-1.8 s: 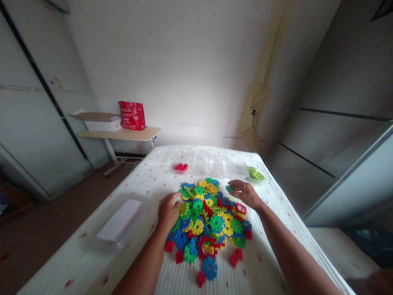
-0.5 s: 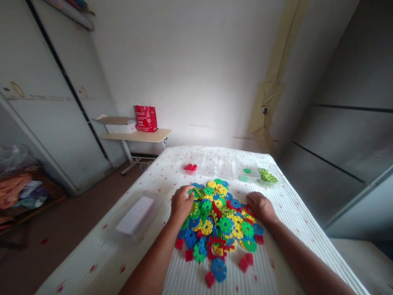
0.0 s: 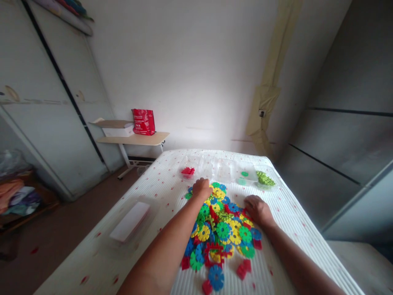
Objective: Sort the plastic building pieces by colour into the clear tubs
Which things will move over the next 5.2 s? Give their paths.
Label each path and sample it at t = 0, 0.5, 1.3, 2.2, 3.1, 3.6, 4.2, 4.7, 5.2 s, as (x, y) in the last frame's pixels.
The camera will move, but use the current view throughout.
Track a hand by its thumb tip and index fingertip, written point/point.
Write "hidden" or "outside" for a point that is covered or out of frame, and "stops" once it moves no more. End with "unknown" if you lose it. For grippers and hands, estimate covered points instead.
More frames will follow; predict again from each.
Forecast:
bunch of yellow flower discs: (210, 188) (210, 188) (209, 189) (210, 190) (228, 193) (228, 170) (225, 178) stops
left hand: (210, 189)/(209, 185) (208, 190)/(208, 188) (207, 195)/(208, 189) (209, 196)/(209, 190) (225, 195)/(227, 190) (226, 175)/(226, 167) (204, 186)/(208, 183) (181, 204)/(187, 199) (181, 204)/(186, 199)

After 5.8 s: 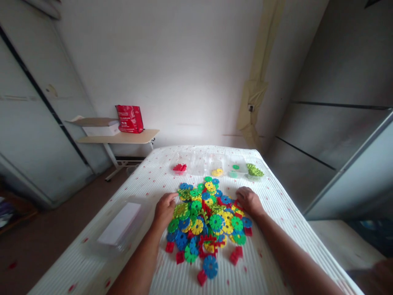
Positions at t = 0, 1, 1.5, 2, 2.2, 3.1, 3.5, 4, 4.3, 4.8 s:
bunch of lime green pieces: hidden hidden hidden hidden (202, 193) (220, 194) (219, 206) stops
right hand: (238, 194)/(236, 197) (213, 188)/(202, 186) (205, 196)/(194, 195) (202, 199)/(200, 193) (201, 193)/(202, 194) (221, 192)/(219, 194) (221, 211)/(216, 207) (220, 211)/(211, 202) (219, 212)/(209, 202) (221, 213)/(212, 198)

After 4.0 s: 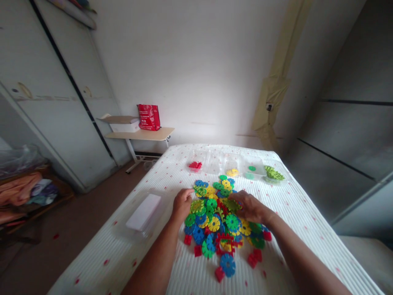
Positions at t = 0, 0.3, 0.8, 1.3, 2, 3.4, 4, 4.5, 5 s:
bunch of lime green pieces: (233, 205) (232, 203) (235, 204) (214, 194) (195, 205) (272, 170) stops
left hand: (189, 196)/(195, 191) (189, 196)/(194, 191) (189, 196)/(194, 191) (185, 190)/(188, 188) (183, 188)/(186, 187) (185, 188)/(186, 187) stops
right hand: (238, 211)/(228, 201) (236, 212)/(226, 201) (238, 213)/(228, 197) (216, 203)/(207, 187) (196, 213)/(190, 200) (270, 164)/(268, 154) (245, 193)/(239, 189) (218, 215)/(219, 215) (221, 214)/(218, 212)

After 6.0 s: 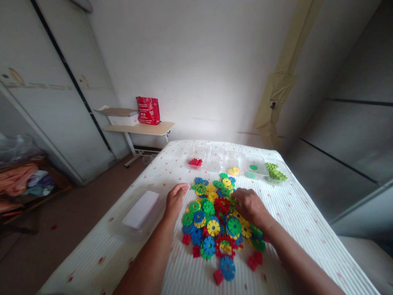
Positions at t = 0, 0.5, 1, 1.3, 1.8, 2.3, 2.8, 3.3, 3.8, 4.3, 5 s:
bunch of lime green pieces: (236, 202) (237, 204) (238, 202) (233, 204) (235, 204) (235, 205) (236, 206) (235, 198) (235, 200) (239, 200) (215, 198)
lime green toothed piece: (199, 188) (199, 188) (199, 188) (199, 188) (199, 188) (199, 188) (199, 188) (199, 189) (199, 191) (198, 192) (209, 197)
left hand: (186, 187)/(188, 186) (186, 187)/(188, 186) (187, 187)/(188, 186) (187, 187)/(188, 187) (188, 187)/(188, 187) (187, 187)/(188, 186) (187, 187)/(188, 186) (194, 195)/(200, 187) (196, 197)/(197, 189) (194, 196)/(197, 192) (205, 196)/(207, 193)
right hand: (239, 203)/(234, 202) (236, 211)/(230, 199) (238, 208)/(231, 194) (234, 212)/(227, 197) (237, 213)/(228, 195) (255, 198)/(251, 186) (237, 211)/(230, 203) (237, 197)/(237, 196) (244, 202)/(230, 197) (243, 202)/(236, 199) (218, 199)/(215, 197)

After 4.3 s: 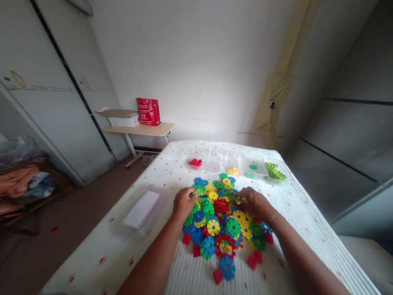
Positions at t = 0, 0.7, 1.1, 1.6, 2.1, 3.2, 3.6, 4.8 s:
bunch of lime green pieces: (239, 199) (215, 198) (214, 198) (215, 200) (219, 197) (274, 169) stops
lime green toothed piece: (198, 192) (209, 197) (209, 198) (210, 199) (215, 197) hidden hidden hidden
left hand: (195, 196)/(197, 192) (205, 196)/(207, 193) (205, 196)/(207, 192) (206, 198)/(209, 191) (206, 198)/(209, 192) (202, 194)/(205, 192) (203, 194)/(205, 192) (195, 189)/(197, 189)
right hand: (243, 202)/(236, 199) (218, 199)/(215, 197) (218, 205)/(213, 197) (218, 206)/(213, 196) (222, 205)/(219, 192) (283, 165)/(283, 163) (289, 161)/(287, 163) (258, 195)/(254, 197)

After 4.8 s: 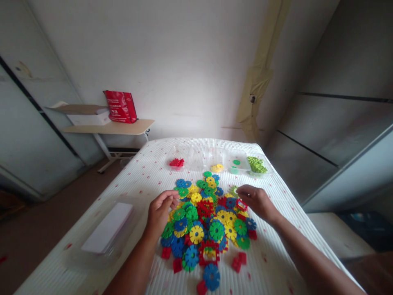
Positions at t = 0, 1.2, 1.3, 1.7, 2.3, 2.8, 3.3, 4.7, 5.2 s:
lime green square frame piece: (235, 191) (226, 193) (231, 192) (237, 190) (238, 189) (260, 164) (256, 164) stops
right hand: (240, 193)/(237, 195) (228, 201)/(217, 183) (235, 198)/(224, 180) (239, 194)/(235, 180) (240, 196)/(237, 184) (261, 168)/(263, 161) (258, 161)/(261, 159) (197, 240)/(190, 216) (222, 199)/(220, 199)

